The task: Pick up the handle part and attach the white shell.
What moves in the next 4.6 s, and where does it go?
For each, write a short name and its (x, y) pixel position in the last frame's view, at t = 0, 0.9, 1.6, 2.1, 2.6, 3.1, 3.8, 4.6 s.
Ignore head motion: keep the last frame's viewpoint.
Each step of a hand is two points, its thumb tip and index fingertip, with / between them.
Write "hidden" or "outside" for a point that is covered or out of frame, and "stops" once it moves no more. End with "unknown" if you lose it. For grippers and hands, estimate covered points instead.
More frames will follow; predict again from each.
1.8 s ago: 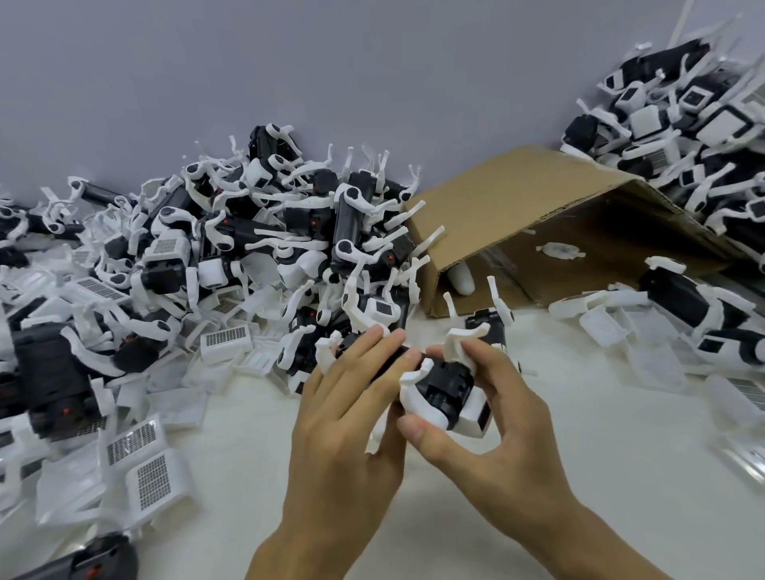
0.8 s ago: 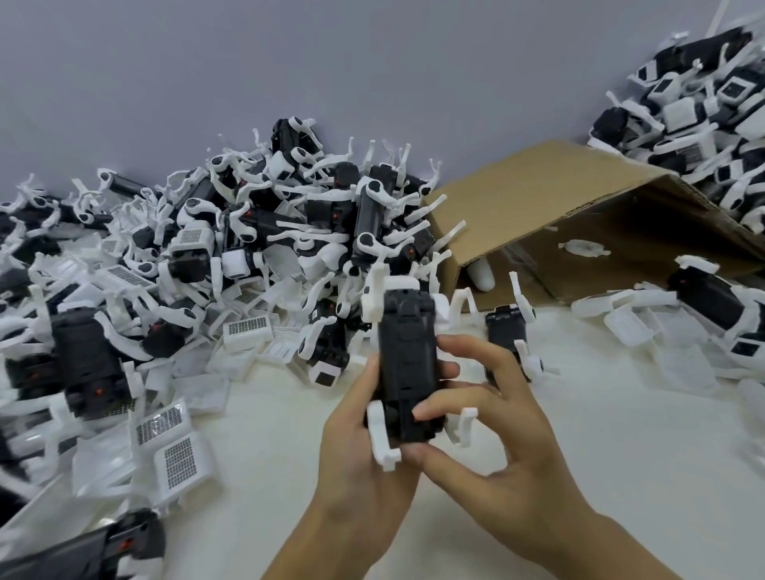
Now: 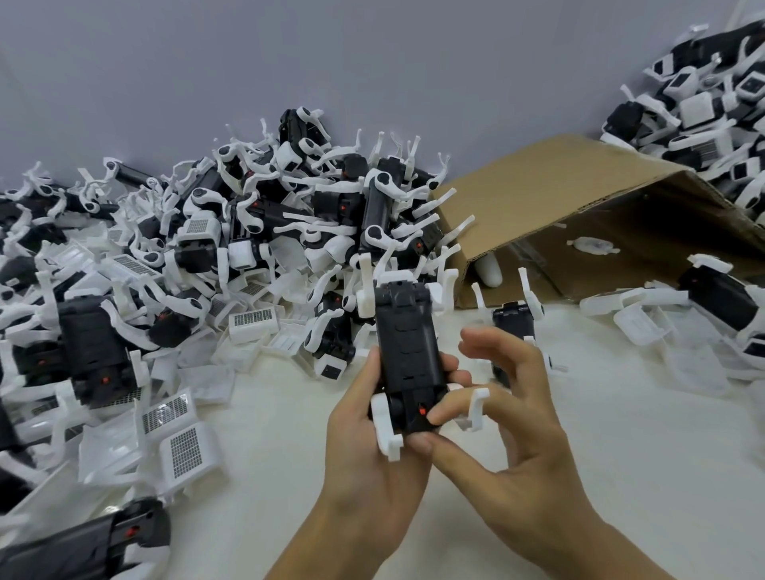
black and white toy robot body (handle part): (410, 354) (407, 353) (391, 353) (474, 364) (465, 376) (470, 377) (478, 368) (447, 367)
white shell with grille: (252, 324) (252, 324) (252, 324) (252, 324) (252, 324) (252, 324) (291, 299) (390, 345)
left hand: (381, 350)/(457, 365) (375, 344)/(449, 354) (415, 357)/(363, 356) (390, 337)/(444, 371) (381, 342)/(379, 351) (279, 377)/(269, 351) (280, 313)/(295, 296) (384, 372)/(354, 320)
right hand: (414, 445)/(424, 422) (412, 444)/(419, 427) (478, 413)/(452, 348) (418, 438)/(446, 352) (428, 412)/(457, 373) (455, 401)/(472, 363) (461, 375)/(453, 351) (459, 386)/(438, 355)

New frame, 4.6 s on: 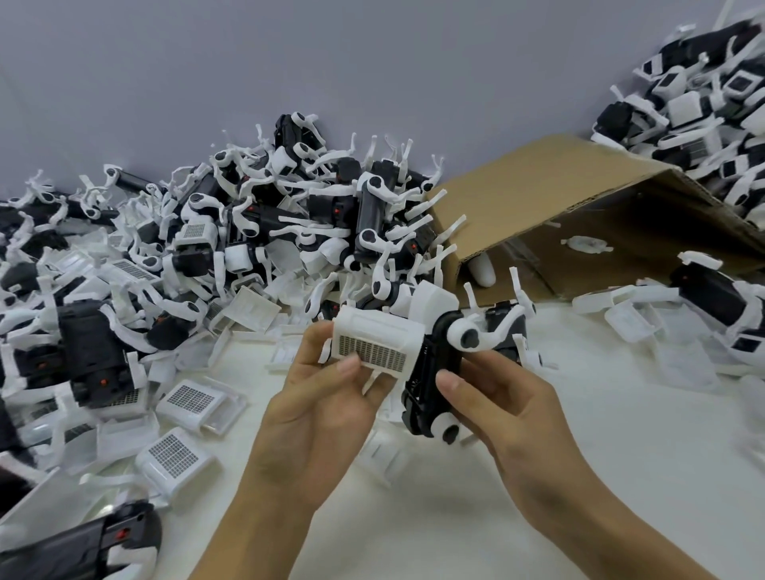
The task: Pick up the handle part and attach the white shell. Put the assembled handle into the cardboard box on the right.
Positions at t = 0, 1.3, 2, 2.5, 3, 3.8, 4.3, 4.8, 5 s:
black and white toy robot body (handle part): (435, 365) (418, 365) (422, 368) (443, 380) (453, 387) (437, 358) (660, 111) hidden hidden
white shell with grille: (377, 343) (397, 369) (397, 369) (440, 385) (451, 404) (435, 369) (668, 126) hidden hidden
left hand: (369, 369)/(342, 320) (426, 365)/(408, 345) (423, 355)/(420, 354) (432, 372)/(450, 371) (448, 380)/(469, 362) (423, 367)/(438, 351) (362, 345)/(352, 332) (339, 340)/(331, 318) (349, 351)/(334, 316)
right hand: (445, 383)/(426, 353) (431, 406)/(403, 349) (430, 406)/(410, 353) (454, 396)/(432, 352) (472, 360)/(436, 353) (439, 380)/(445, 324) (671, 151)/(710, 140) (617, 158)/(611, 165) (481, 250)/(474, 228)

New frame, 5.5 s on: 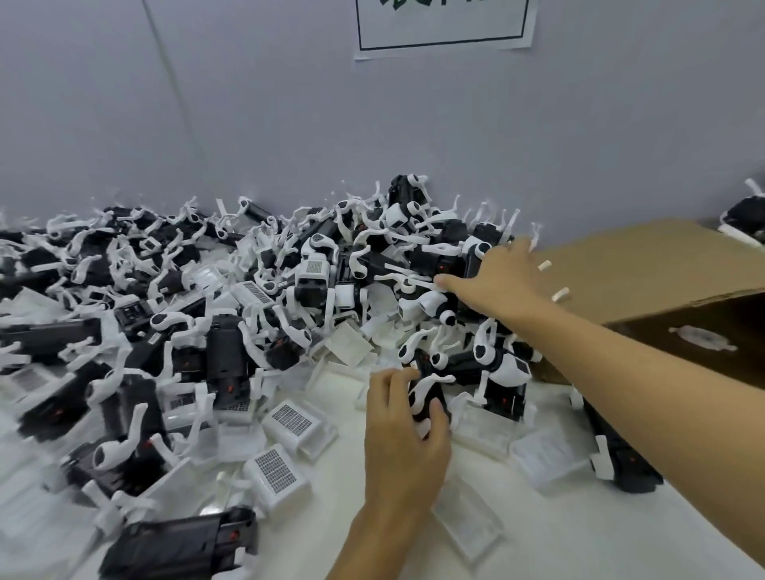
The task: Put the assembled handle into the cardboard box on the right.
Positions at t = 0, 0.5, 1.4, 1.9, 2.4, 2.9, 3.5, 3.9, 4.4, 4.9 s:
black and white toy robot body (handle part): (484, 269) (508, 246) (491, 409) (518, 424) (519, 430) (527, 438) (475, 396) (480, 412) (490, 419) (489, 420)
left hand: (436, 398)/(428, 371) (428, 380)/(422, 372) (503, 413)/(488, 387) (554, 459)/(532, 408) (488, 428)/(506, 388) (493, 443)/(515, 401) (467, 387)/(465, 379) (468, 400)/(509, 391) (462, 393)/(529, 412) (463, 394)/(524, 415)
right hand: (433, 282)/(476, 298) (511, 256)/(507, 256) (470, 491)/(498, 414) (488, 501)/(503, 443) (518, 491)/(558, 384) (510, 483)/(544, 405) (633, 438)/(566, 417) (498, 517)/(533, 411) (499, 501)/(511, 474) (495, 501)/(502, 467)

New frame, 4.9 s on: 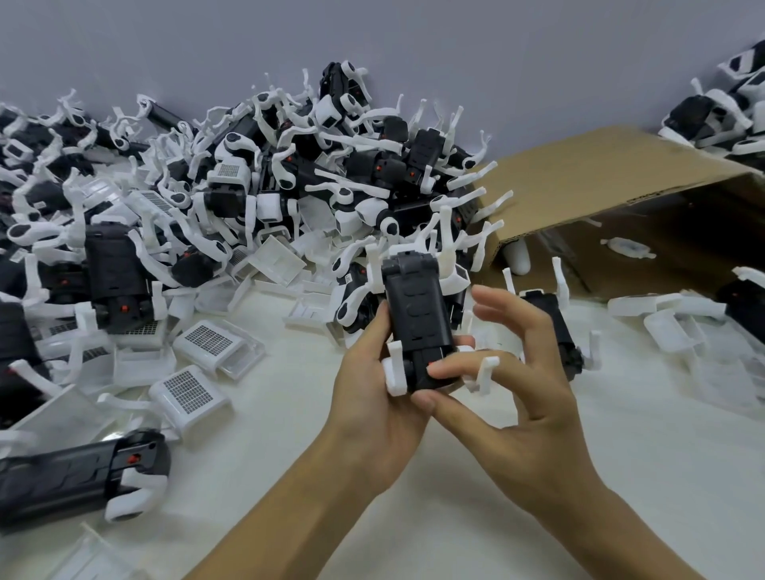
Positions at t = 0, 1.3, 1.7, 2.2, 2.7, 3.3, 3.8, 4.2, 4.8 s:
black and white toy robot body (handle part): (420, 321) (432, 332) (453, 317) (475, 306) (474, 297) (462, 309) (446, 324) (453, 341) (477, 344)
white shell with grille: (208, 342) (208, 342) (248, 330) (280, 320) (343, 257) (437, 324) (427, 327) (442, 355) (480, 358)
left hand: (393, 295)/(455, 311) (428, 294)/(410, 334) (274, 322)/(255, 308) (306, 332)/(266, 321) (364, 264)/(348, 254) (469, 322)/(442, 302) (460, 321)/(442, 308) (496, 360)/(441, 336) (472, 334)/(489, 336)
right hand: (421, 396)/(429, 362) (447, 382)/(438, 328) (473, 365)/(469, 310) (496, 339)/(479, 308) (495, 332)/(477, 290) (470, 365)/(455, 292) (454, 373)/(446, 306) (460, 365)/(445, 323) (504, 322)/(462, 311)

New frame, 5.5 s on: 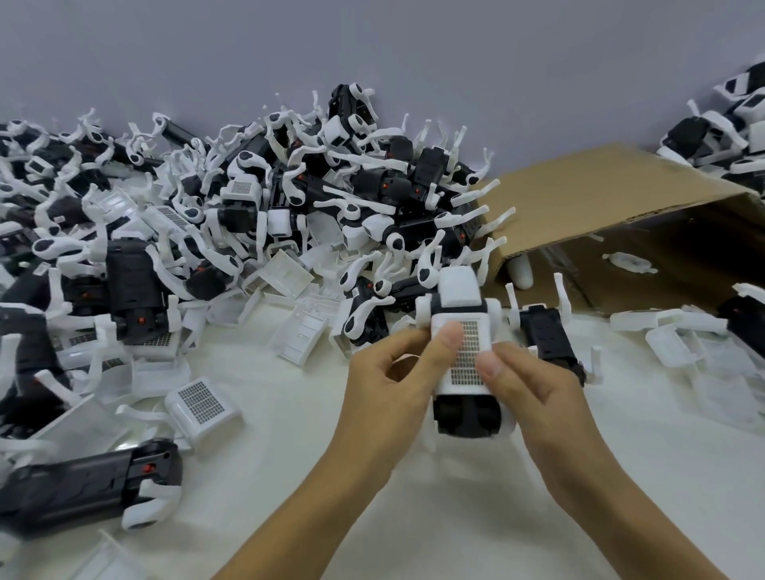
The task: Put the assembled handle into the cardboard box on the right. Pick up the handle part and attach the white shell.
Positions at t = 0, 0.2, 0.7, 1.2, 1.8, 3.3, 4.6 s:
black and white toy robot body (handle part): (463, 354) (460, 347) (501, 322) outside hidden hidden hidden
white shell with grille: (463, 353) (457, 357) (506, 338) hidden hidden hidden hidden
black and white toy robot body (handle part): (367, 315) (367, 315) (367, 315) (349, 290) (351, 275) (449, 312) (447, 356)
left hand: (462, 329)/(470, 330) (454, 335)/(462, 328) (387, 329)/(367, 309) (360, 312)/(352, 298) (394, 306)/(352, 282) (443, 326)/(422, 297) (406, 386)/(445, 326)
right hand: (469, 350)/(446, 340) (463, 375)/(447, 334) (514, 361)/(562, 360) outside (439, 333)/(431, 324) (405, 390)/(427, 332) (408, 391)/(446, 307)

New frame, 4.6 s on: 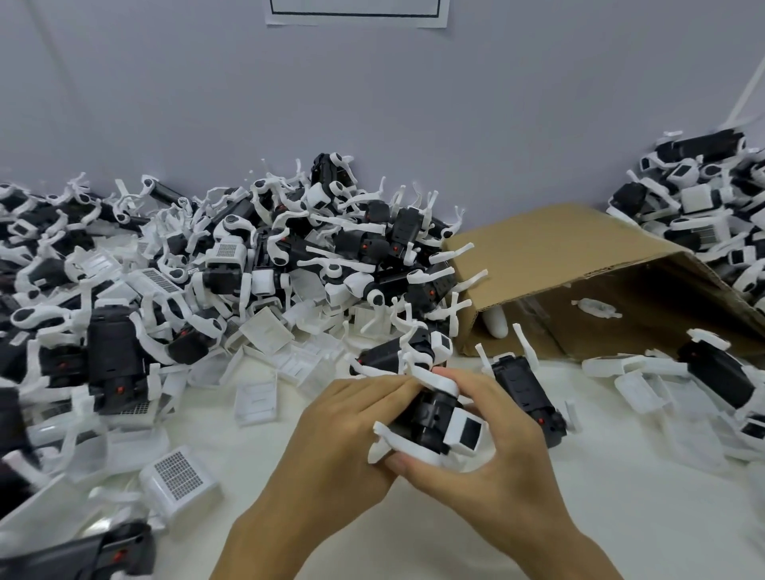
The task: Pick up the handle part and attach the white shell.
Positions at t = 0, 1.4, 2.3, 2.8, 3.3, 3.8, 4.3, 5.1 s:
black and white toy robot body (handle part): (424, 421) (334, 380) (391, 377) (388, 375) (386, 376) (385, 377) (381, 373) (453, 389)
left hand: (388, 449)/(424, 386) (337, 375)/(373, 344) (369, 365)/(426, 369) (366, 362)/(425, 366) (366, 366)/(421, 369) (366, 364)/(426, 368) (358, 367)/(406, 360) (304, 390)/(290, 355)
right hand: (388, 459)/(423, 370) (463, 415)/(464, 353) (393, 456)/(400, 436) (393, 455)/(394, 439) (387, 457)/(384, 437) (389, 456)/(391, 439) (387, 451)/(401, 388) (431, 400)/(431, 380)

